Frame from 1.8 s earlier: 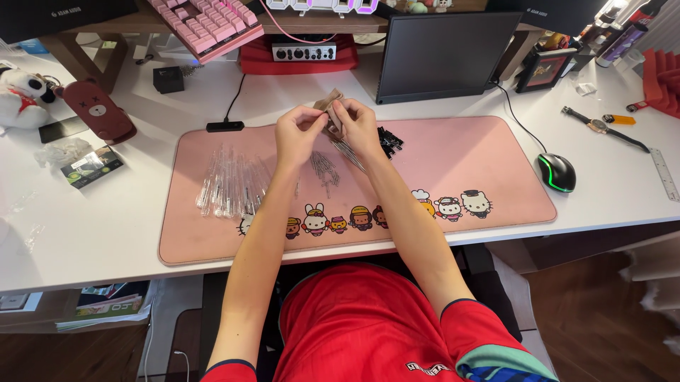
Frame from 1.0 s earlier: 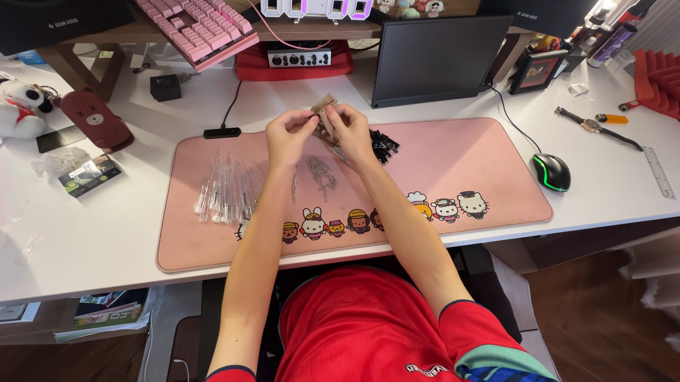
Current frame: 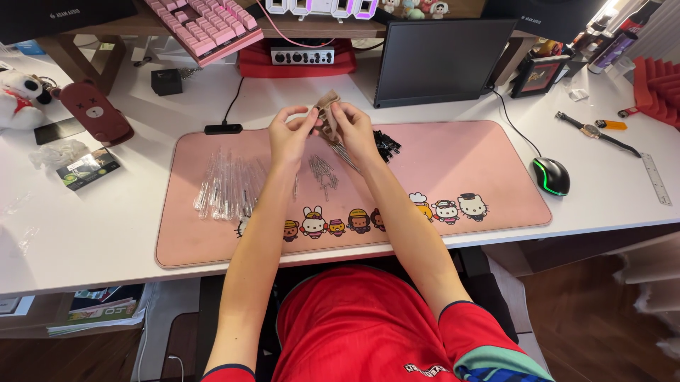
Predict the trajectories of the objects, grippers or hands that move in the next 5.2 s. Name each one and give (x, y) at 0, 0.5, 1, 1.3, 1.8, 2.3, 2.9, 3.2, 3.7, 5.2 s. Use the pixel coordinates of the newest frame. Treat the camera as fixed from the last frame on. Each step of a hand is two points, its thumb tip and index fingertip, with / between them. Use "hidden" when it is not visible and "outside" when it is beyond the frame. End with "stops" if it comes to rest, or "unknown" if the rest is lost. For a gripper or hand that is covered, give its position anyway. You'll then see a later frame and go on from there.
left hand: (318, 109)/(309, 109) (316, 110)/(311, 116) (328, 117)/(333, 129) (327, 118)/(328, 126) (319, 112)/(329, 133) (326, 117)/(323, 124) (323, 114)/(327, 128) (323, 116)/(324, 123) (323, 113)/(326, 128) (302, 103)/(306, 103)

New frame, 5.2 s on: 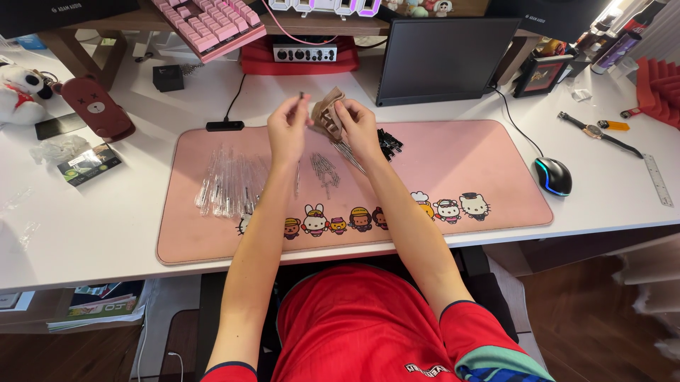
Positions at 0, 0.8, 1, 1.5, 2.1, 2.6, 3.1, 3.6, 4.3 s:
left hand: (305, 100)/(309, 101) (326, 111)/(325, 109) (322, 109)/(314, 107) (324, 115)/(322, 113) (327, 117)/(323, 116) (324, 117)/(320, 113) (324, 117)/(322, 114) (323, 116)/(320, 113) (301, 102)/(299, 102)

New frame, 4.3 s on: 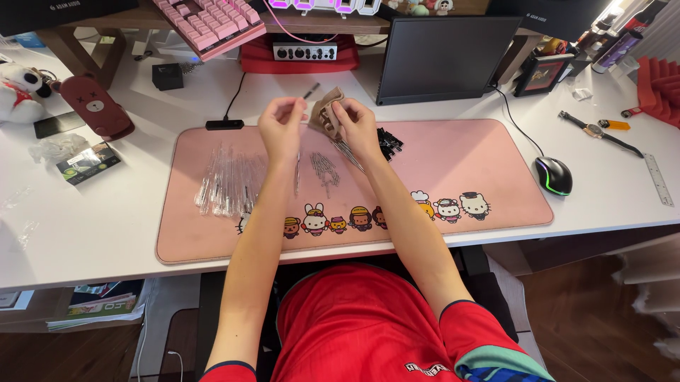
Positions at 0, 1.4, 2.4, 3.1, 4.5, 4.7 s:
clear pen barrel: (296, 177) (296, 177) (296, 177) (325, 145) (323, 150) (321, 150)
black and silver pen tip piece: (310, 91) (342, 103) (348, 101) (354, 103) (344, 110) (338, 114)
left hand: (302, 101)/(300, 100) (331, 114)/(331, 114) (313, 132)/(306, 135) (337, 124)/(336, 122) (335, 121)/(336, 122) (334, 118)/(335, 118)
right hand: (333, 101)/(332, 112) (332, 109)/(325, 116) (357, 103)/(352, 95) (361, 99)/(360, 91) (349, 106)/(345, 96) (338, 112)/(334, 103)

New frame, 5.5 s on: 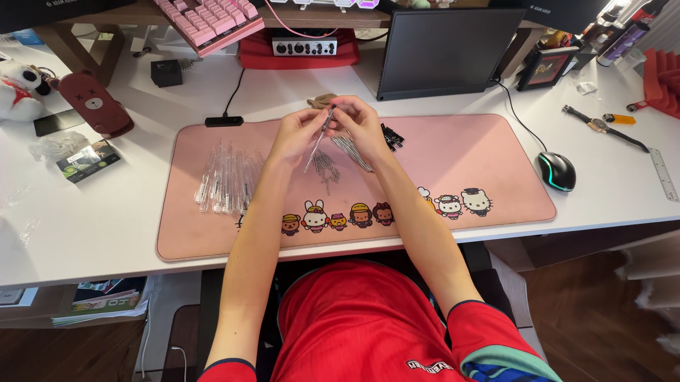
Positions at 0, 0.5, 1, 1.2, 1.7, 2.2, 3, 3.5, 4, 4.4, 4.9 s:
clear pen barrel: (318, 143) (327, 132) (327, 134) (328, 133) (326, 130) (325, 131) (326, 134) (335, 116) (333, 114) (334, 113) (306, 98)
black and silver pen tip piece: (330, 114) (342, 100) (340, 101) (341, 101) (340, 99) (340, 98) (339, 103) (361, 96) (363, 96) (365, 96) (333, 103)
left hand: (329, 109)/(332, 112) (336, 123)/(338, 123) (335, 123)/(338, 121) (335, 123)/(337, 122) (336, 122)/(336, 120) (337, 122)/(336, 121) (337, 122)/(336, 122) (309, 96)/(332, 114) (305, 92)/(330, 112) (312, 94)/(331, 112) (312, 99)/(309, 92)
right hand: (334, 110)/(330, 101) (346, 100)/(343, 85) (335, 110)/(339, 90) (334, 110)/(339, 90) (334, 112)/(343, 81) (334, 114)/(344, 82) (334, 111)/(340, 92) (351, 101)/(365, 78) (354, 100)/(367, 79) (355, 99)/(367, 82) (343, 101)/(341, 100)

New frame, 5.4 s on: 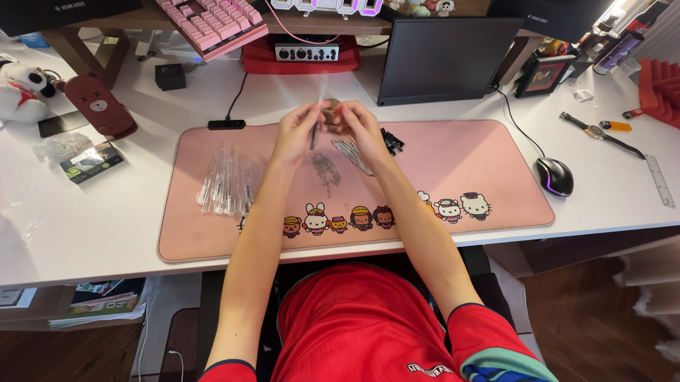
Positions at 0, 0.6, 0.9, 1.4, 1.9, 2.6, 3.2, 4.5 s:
clear pen barrel: (320, 104) (335, 115) (346, 101) (322, 118) (329, 124) (334, 141) (333, 139) (305, 100)
black and silver pen tip piece: (313, 137) (311, 126) (319, 99) (299, 92) (318, 99) (338, 106) (341, 103) (337, 107)
left hand: (320, 106)/(327, 103) (306, 100)/(329, 113) (287, 91)/(315, 97) (312, 101)/(320, 104) (327, 115)/(315, 90) (336, 123)/(326, 94) (338, 123)/(332, 102) (312, 104)/(314, 98)
right hand: (344, 106)/(333, 110) (359, 99)/(352, 103) (371, 94)/(364, 99) (344, 106)/(331, 111) (352, 100)/(337, 108) (337, 114)/(329, 122) (334, 115)/(330, 123) (347, 107)/(344, 107)

